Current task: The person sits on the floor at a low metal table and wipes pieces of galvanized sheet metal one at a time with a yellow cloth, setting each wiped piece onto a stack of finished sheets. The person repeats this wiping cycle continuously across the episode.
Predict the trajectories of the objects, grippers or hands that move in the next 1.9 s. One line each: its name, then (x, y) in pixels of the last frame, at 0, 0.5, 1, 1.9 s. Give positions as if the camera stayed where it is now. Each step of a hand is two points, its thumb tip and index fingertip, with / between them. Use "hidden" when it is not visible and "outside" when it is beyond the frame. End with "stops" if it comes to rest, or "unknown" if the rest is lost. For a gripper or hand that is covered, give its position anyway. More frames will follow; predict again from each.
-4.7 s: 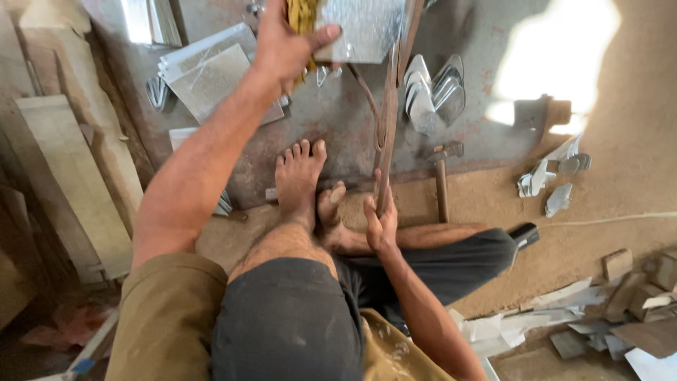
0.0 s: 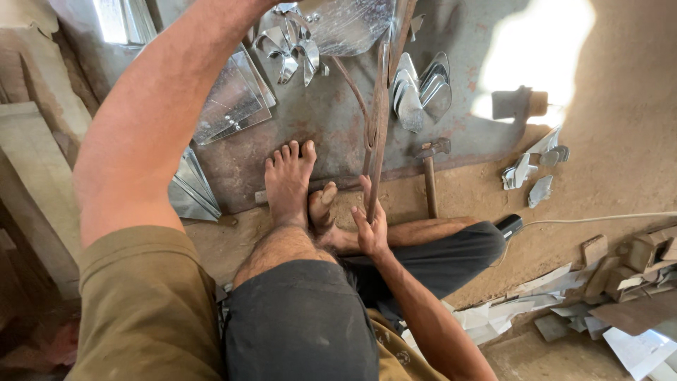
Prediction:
yellow cloth: hidden hidden (264, 19) (310, 32)
galvanized metal sheet: hidden hidden (349, 7) (360, 26)
long rusty metal shears: (381, 95) (381, 92) (385, 78) (386, 93)
right hand: (353, 209)/(363, 179) (355, 203)/(374, 170) (359, 185)/(376, 160) (359, 202)/(354, 183)

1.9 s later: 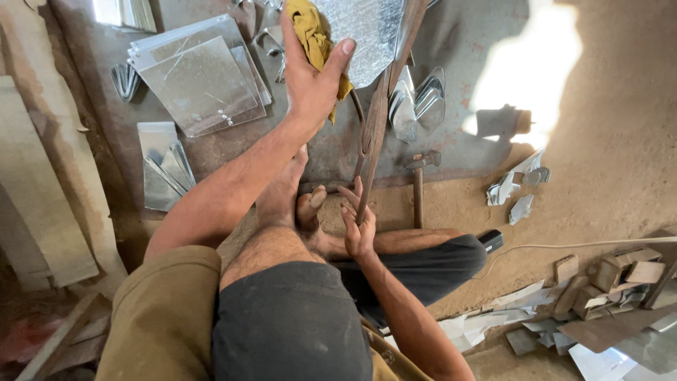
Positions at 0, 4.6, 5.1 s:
yellow cloth: (312, 37) hidden (300, 19)
galvanized metal sheet: (362, 37) hidden (361, 21)
long rusty metal shears: (381, 104) (374, 91) (376, 90)
right hand: (346, 210)/(343, 190) (344, 192)/(360, 169) (347, 187)/(360, 166)

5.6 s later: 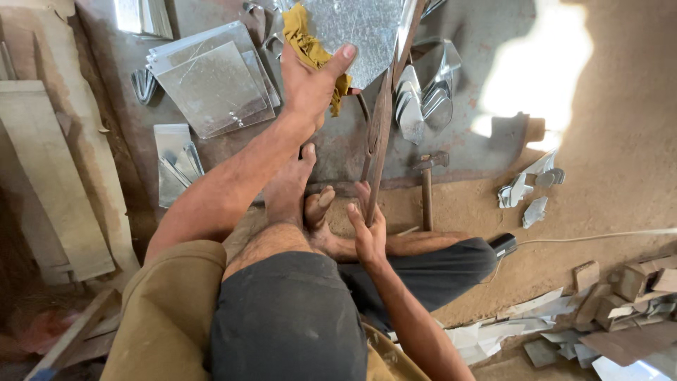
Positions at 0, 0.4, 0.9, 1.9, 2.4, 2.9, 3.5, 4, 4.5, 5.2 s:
yellow cloth: (311, 49) (312, 46) (313, 47) (298, 18) (302, 12) outside (287, 31) (315, 13) (318, 0) (329, 41)
galvanized metal sheet: (358, 34) (364, 40) (363, 38) (354, 33) (353, 28) outside outside outside outside (352, 0)
long rusty metal shears: (384, 104) (384, 107) (384, 103) (379, 96) (379, 100) (378, 89) (355, 73) (373, 87) (377, 76) (385, 99)
left hand: (349, 48)/(323, 33) (349, 46)/(323, 19) (342, 29)/(324, 19) (332, 35)/(314, 30) (321, 25)/(304, 17) outside (319, 16)/(271, 4) outside outside (363, 36)/(316, 11)
right hand: (354, 208)/(362, 188) (356, 208)/(356, 189) (357, 199)/(370, 177) (354, 193)/(373, 169) (352, 194)/(372, 169) (352, 190)/(369, 169) (348, 196)/(370, 173) (348, 179)/(366, 158) (348, 176)/(367, 155) (356, 238)/(351, 219)

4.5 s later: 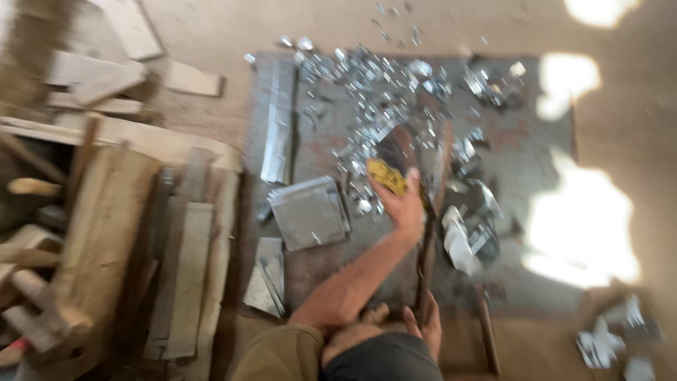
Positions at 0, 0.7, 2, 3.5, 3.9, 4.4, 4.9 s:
yellow cloth: (387, 176) (393, 198) (393, 194) (405, 181) (409, 178) (408, 183) (406, 184)
galvanized metal sheet: (396, 150) (410, 175) (417, 184) (434, 186) (437, 186) (435, 192) (434, 192)
long rusty metal shears: (432, 224) (438, 240) stops
left hand: (414, 172)/(369, 159) (418, 196)/(385, 181) (415, 200)/(387, 171) (427, 184)/(421, 173) (430, 185)/(420, 181) (430, 189)/(421, 187) (428, 189)/(418, 188)
right hand: (407, 309)/(425, 292) (414, 372)/(409, 353) (413, 361)/(400, 354) (411, 355)/(399, 346) (406, 348)/(411, 328) (403, 333)/(424, 310) (411, 326)/(421, 308)

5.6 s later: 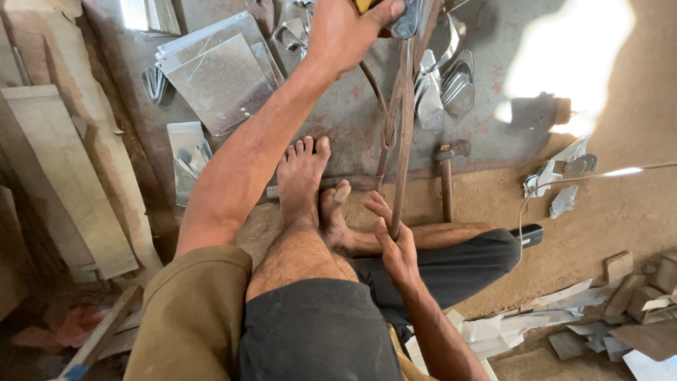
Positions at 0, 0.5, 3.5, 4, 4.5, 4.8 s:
yellow cloth: (364, 5) (370, 12) hidden (398, 16) outside outside
galvanized metal sheet: (407, 17) (407, 26) (409, 27) (421, 27) (431, 13) outside
long rusty metal shears: (404, 95) (401, 97) (404, 93) (406, 92) (410, 89) (414, 86)
left hand: (396, 1)/(387, 3) (397, 26)/outside outside outside outside outside
right hand: (377, 219)/(368, 203) (372, 208)/(382, 184) (402, 185)/(394, 159) (401, 179)/(396, 157) (395, 176)/(393, 155) (392, 177)/(392, 156)

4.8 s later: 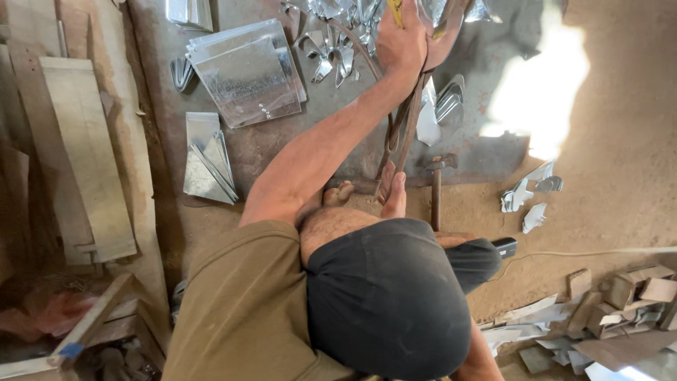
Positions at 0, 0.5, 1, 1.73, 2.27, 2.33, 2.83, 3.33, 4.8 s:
yellow cloth: (396, 13) (398, 16) (394, 12) (381, 14) (379, 32) (380, 35) (372, 17) (377, 34) outside
galvanized metal sheet: (442, 32) (443, 35) (443, 29) (427, 42) (420, 53) (420, 56) (401, 32) (408, 44) hidden
long rusty metal shears: (415, 101) (414, 105) (411, 105) (402, 104) (402, 105) (401, 105) (418, 108) (415, 120) (399, 86)
small rounded metal blank: hidden hidden hidden hidden hidden hidden (389, 83) (407, 95) (352, 34)
left hand: outside/(406, 8) outside/(421, 17) outside/(424, 25) (398, 3)/(408, 23) (388, 30)/(394, 40) (390, 33)/(395, 41) (378, 21)/(368, 11) (388, 34)/(382, 39) outside
right hand: (391, 179)/(390, 163) (385, 179)/(387, 164) (372, 176)/(378, 162) (370, 169)/(376, 157) (373, 174)/(378, 161) (375, 173)/(379, 162) (387, 235)/(381, 212) (398, 221)/(375, 205) (367, 188)/(396, 164)

